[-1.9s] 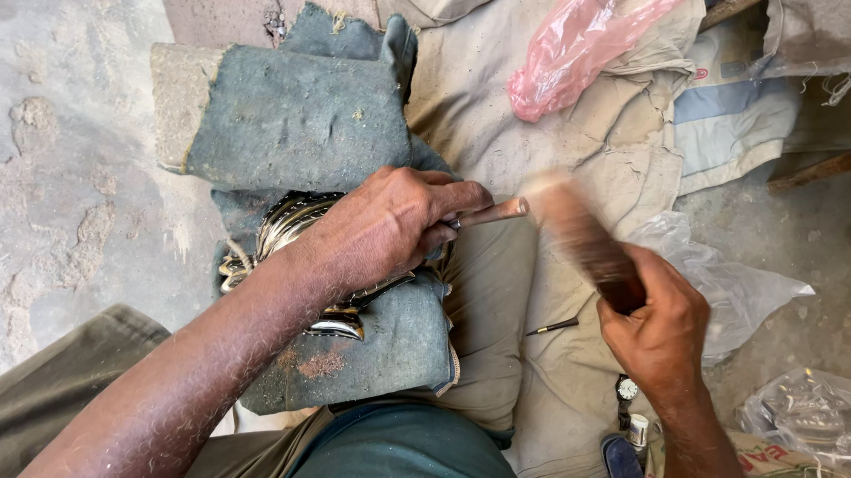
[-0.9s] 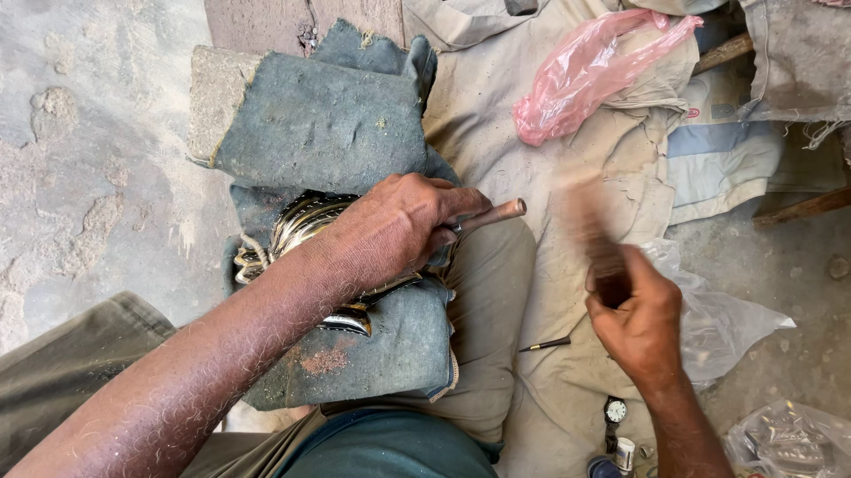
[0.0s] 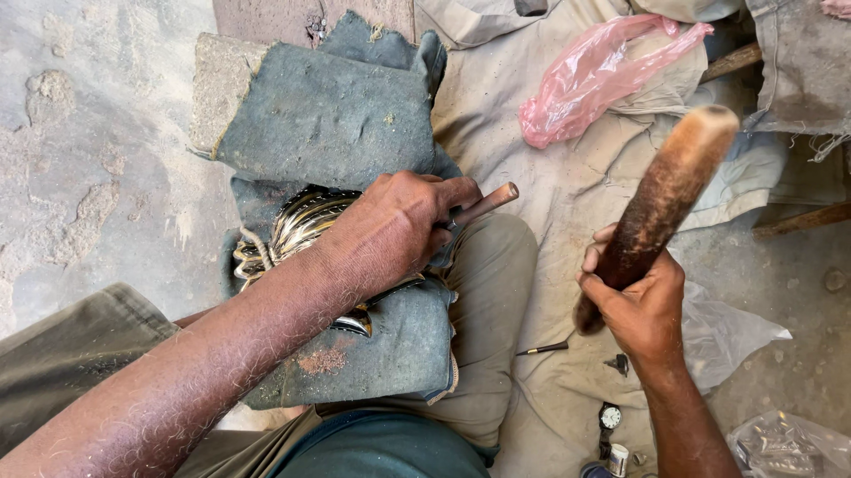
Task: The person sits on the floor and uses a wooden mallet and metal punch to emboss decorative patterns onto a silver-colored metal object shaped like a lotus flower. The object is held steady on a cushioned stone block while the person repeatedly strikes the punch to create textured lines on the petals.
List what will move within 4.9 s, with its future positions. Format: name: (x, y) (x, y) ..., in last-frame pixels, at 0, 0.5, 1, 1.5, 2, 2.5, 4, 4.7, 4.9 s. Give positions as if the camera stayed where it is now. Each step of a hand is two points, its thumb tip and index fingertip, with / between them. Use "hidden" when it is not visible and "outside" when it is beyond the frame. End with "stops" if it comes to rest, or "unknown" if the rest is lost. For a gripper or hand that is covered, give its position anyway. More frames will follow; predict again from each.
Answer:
wooden mallet stick: (654, 212) (585, 220) (629, 209) (600, 215) (570, 236) (614, 226) (583, 218) (557, 225) (558, 222)
metal punch: (485, 204) (485, 203) (481, 206) (478, 207) (477, 212) (474, 213) (468, 207) stops
left hand: (444, 237)/(472, 199) (444, 243)/(471, 201) (440, 241)/(468, 200) (438, 241)/(465, 205) (437, 236)/(461, 208) (433, 226)/(469, 201) (428, 216)/(453, 202) (431, 214)/(448, 198) (425, 220)/(457, 202)
right hand: (589, 280)/(594, 246) (589, 276)/(593, 242) (586, 272)/(592, 235) (580, 268)/(588, 232) (582, 277)/(582, 243) (566, 282)/(575, 252) (546, 283)/(556, 252) (553, 277)/(560, 253) (550, 276)/(557, 249)

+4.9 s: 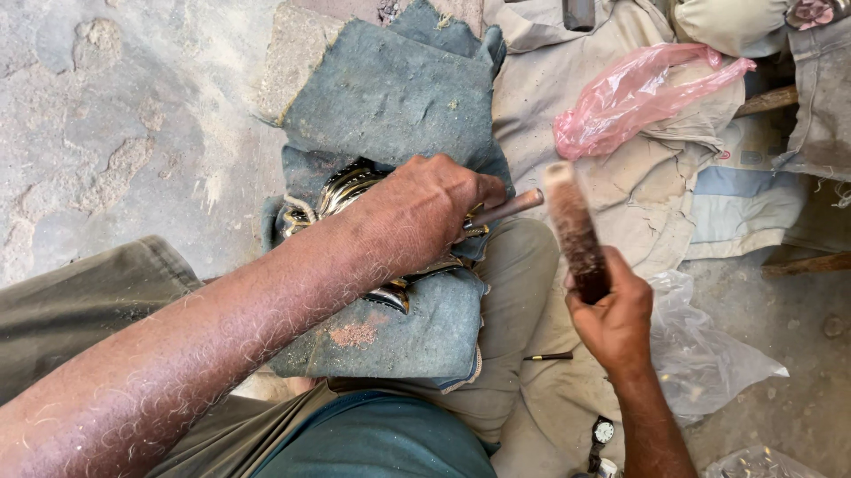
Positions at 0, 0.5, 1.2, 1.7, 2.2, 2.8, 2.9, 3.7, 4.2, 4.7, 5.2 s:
wooden mallet stick: (577, 235) (651, 218) (602, 217) (645, 218) (609, 210) (609, 209) (649, 207) (620, 211) (629, 198) (627, 207) (655, 185)
metal punch: (507, 208) (500, 200) (501, 205) (498, 203) (494, 199) (487, 204) (485, 201) (481, 197) (471, 193) (467, 198) (462, 199)
left hand: (464, 214)/(498, 201) (460, 207)/(484, 187) (459, 207)/(498, 188) (460, 214)/(483, 195) (448, 216)/(485, 190) (444, 227)/(483, 194) (444, 231)/(479, 193) (441, 231)/(473, 186) (428, 226)/(468, 178) (426, 231)/(467, 182) (408, 230)/(455, 180)
right hand: (562, 286)/(573, 260) (579, 282)/(587, 244) (577, 281)/(586, 244) (579, 282)/(583, 250) (578, 278)/(586, 246) (575, 279)/(583, 244) (577, 279)/(582, 249) (579, 271)/(588, 249) (580, 261)/(593, 229) (596, 256)/(604, 227) (586, 262)/(596, 227)

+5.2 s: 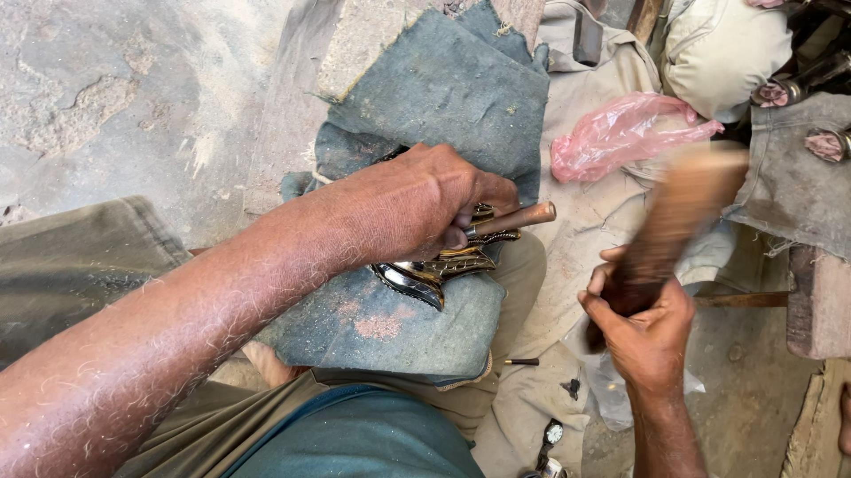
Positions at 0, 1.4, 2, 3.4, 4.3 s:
wooden mallet stick: (665, 239) (632, 228) (640, 229) (575, 266) (506, 258)
metal punch: (513, 220) (499, 208) (497, 210) (390, 128) (338, 169)
left hand: (453, 240)/(508, 201) (456, 239)/(508, 191) (450, 241)/(499, 200) (383, 186)/(389, 136) (360, 219)/(346, 138)
right hand: (592, 294)/(608, 265) (592, 284)/(609, 255) (611, 290)/(623, 246) (534, 308)/(546, 279) (473, 290)/(483, 274)

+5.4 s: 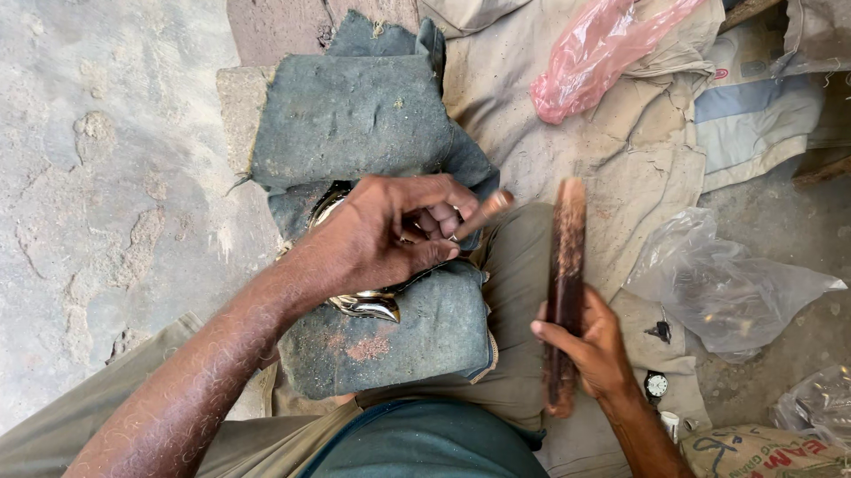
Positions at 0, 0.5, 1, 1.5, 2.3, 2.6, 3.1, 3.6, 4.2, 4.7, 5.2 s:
wooden mallet stick: (566, 292) (639, 262) (631, 276) (668, 270) (583, 268) (643, 243) (706, 234) (571, 247) (566, 243) (650, 216) (556, 244)
metal punch: (480, 216) (491, 223) (501, 253) (496, 254) (486, 251) (480, 243) (473, 238) (468, 242) (462, 237) (457, 237) (451, 245)
left hand: (452, 253)/(475, 217) (457, 262)/(478, 228) (457, 273)/(510, 235) (464, 272)/(505, 238) (449, 264)/(500, 227) (441, 262)/(505, 227) (439, 266)/(474, 220) (436, 267)/(468, 221) (431, 267)/(456, 217) (430, 269)/(456, 220) (423, 270)/(450, 224)
right hand: (539, 329)/(552, 294) (574, 328)/(589, 297) (591, 312)/(607, 292) (612, 312)/(630, 282) (610, 304)/(619, 273) (595, 296)/(609, 264) (598, 286)/(612, 256) (599, 285)/(607, 247) (591, 280)/(601, 243) (584, 277)/(600, 244) (585, 274)/(594, 240)

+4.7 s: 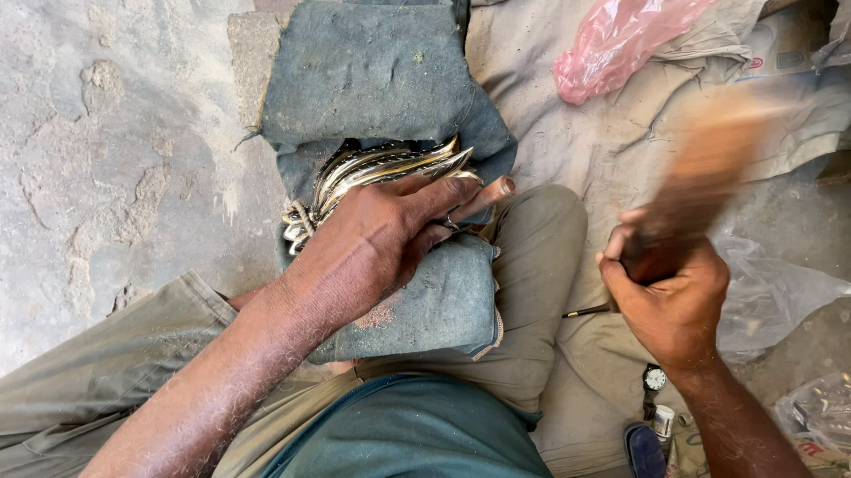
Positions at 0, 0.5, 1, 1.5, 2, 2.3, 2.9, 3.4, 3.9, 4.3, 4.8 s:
wooden mallet stick: (689, 193) (580, 219) (661, 188) (616, 204) (627, 189) (611, 205) (742, 227) (696, 360) (740, 305) (604, 270) (653, 265)
metal punch: (480, 202) (473, 209) (468, 206) (469, 202) (460, 205) (460, 213) (459, 220) (396, 183) (469, 231) (471, 248) (467, 241)
left hand: (447, 235)/(481, 182) (440, 235)/(473, 186) (435, 236)/(467, 188) (434, 237)/(464, 183) (427, 240)/(453, 196) (425, 245)/(450, 200) (415, 252)/(449, 203) (402, 237)/(400, 196) (441, 251)/(487, 207) (446, 248)/(500, 229) (436, 247)/(486, 222)
right hand: (608, 256)/(629, 221) (608, 252)/(623, 216) (615, 247)/(627, 223) (619, 247)/(628, 227) (617, 242)/(630, 225) (619, 247)/(627, 219) (636, 239)/(669, 222) (579, 315)/(619, 300) (588, 340)/(627, 305) (580, 332)/(606, 317) (571, 322)/(598, 313)

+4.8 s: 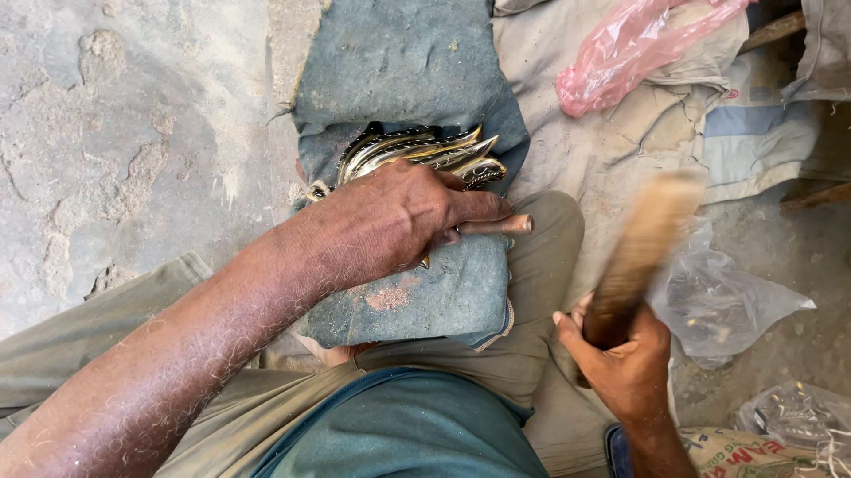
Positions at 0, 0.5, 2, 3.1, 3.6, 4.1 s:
wooden mallet stick: (636, 268) (597, 264) (708, 231) (650, 244) (754, 218) (657, 236)
metal punch: (495, 226) (493, 223) (486, 212) (476, 205) (470, 210) (460, 209)
left hand: (464, 230)/(515, 210) (457, 233)/(502, 199) (450, 237)/(498, 182) (447, 231)/(491, 171) (440, 230)/(481, 168) (436, 232)/(475, 179)
right hand: (560, 318)/(585, 310) (566, 314)/(589, 305) (598, 308)/(623, 293) (626, 304)/(657, 285) (641, 300)/(663, 280) (642, 298)/(667, 270)

